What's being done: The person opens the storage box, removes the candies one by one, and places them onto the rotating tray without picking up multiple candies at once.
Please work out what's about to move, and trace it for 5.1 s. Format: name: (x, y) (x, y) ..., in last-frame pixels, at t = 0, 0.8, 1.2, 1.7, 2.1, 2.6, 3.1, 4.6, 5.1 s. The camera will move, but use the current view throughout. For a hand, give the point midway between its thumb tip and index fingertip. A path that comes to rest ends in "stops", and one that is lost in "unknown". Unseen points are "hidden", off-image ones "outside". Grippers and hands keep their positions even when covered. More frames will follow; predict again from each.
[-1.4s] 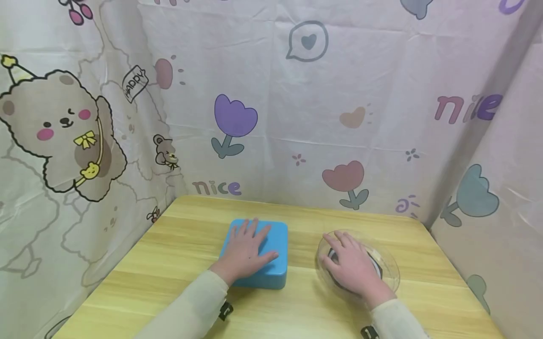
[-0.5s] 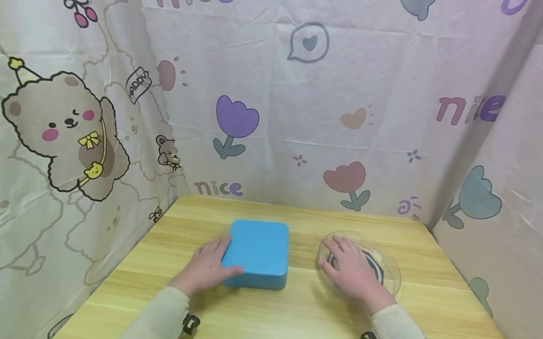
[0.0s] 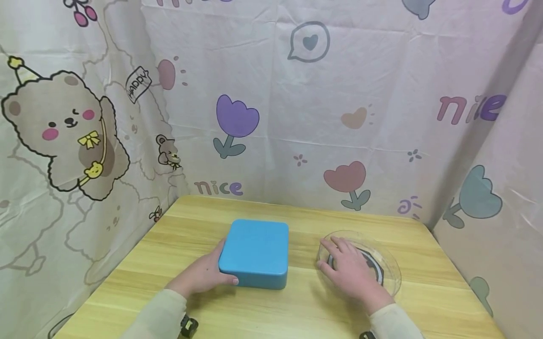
right hand: (314, 253) (289, 245) (267, 238) (248, 233) (238, 227) stops

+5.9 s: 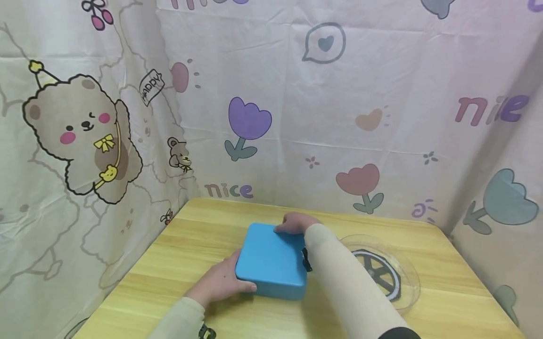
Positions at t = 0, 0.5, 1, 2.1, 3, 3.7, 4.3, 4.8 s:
blue square box lid: (274, 254) (274, 254) (274, 253) (277, 254) (276, 249) (257, 240) (228, 239) (214, 243)
blue square storage box: (272, 285) (273, 287) (273, 287) (284, 285) stops
left hand: (245, 268) (245, 268) (245, 267) (246, 247) (246, 243) (226, 235) (201, 231) (188, 237)
right hand: (273, 231) (288, 231) (292, 229) (300, 247) (301, 246) (274, 240) (237, 242) (209, 251)

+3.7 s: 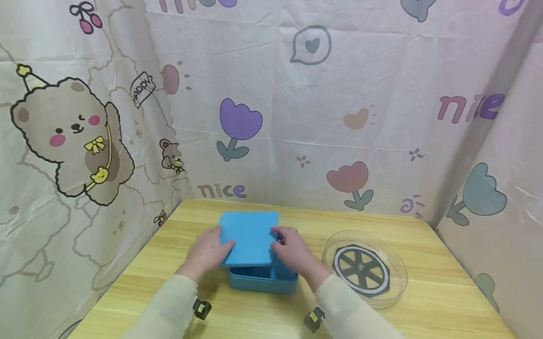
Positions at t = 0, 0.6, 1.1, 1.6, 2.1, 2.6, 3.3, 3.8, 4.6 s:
blue square box lid: (249, 237) (220, 237) (207, 242) (198, 250) (201, 254) stops
left hand: (219, 234) (194, 231) (181, 237) (176, 246) (185, 253) (192, 250) (226, 250) (238, 250) (233, 249)
right hand: (265, 237) (229, 240) (202, 250) (187, 264) (193, 267) (193, 254) (230, 237) (249, 238) (248, 250)

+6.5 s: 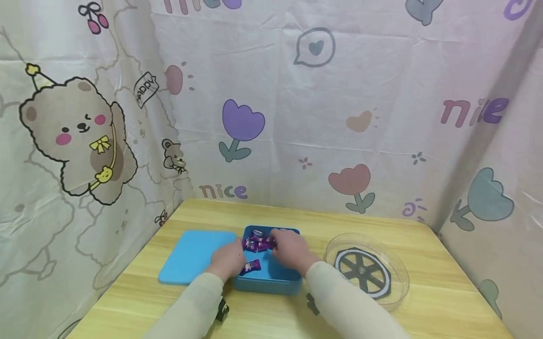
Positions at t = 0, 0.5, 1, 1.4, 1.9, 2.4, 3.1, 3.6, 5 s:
purple wrapped candy: (272, 242) (302, 235) (331, 237) (337, 250) (335, 250) (337, 252) stops
right hand: (266, 248) (296, 241) (328, 243) (335, 253) (332, 253) (318, 247) (273, 242) (255, 254) (244, 268)

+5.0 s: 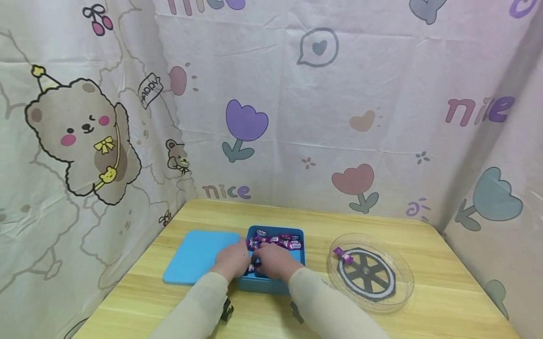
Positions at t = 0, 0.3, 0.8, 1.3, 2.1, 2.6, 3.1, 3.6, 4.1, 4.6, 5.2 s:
purple wrapped candy: (252, 267) (252, 268) (257, 267) (271, 253) (318, 233) (345, 240) (346, 248) stops
right hand: (247, 269) (249, 268) (255, 268) (269, 258) (316, 240) (346, 245) (351, 253) (349, 253) (341, 243) (319, 238) (289, 237)

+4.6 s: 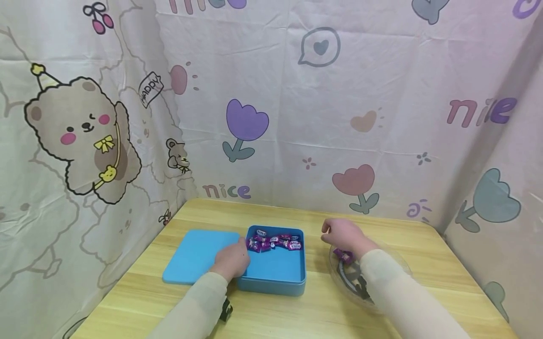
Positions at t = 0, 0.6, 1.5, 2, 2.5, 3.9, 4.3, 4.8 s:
purple wrapped candy: hidden hidden hidden hidden (269, 249) (277, 256) (287, 246) (303, 238)
right hand: (319, 238) (289, 238) (260, 252) (259, 254) (261, 257) (270, 259) (280, 251) (298, 242)

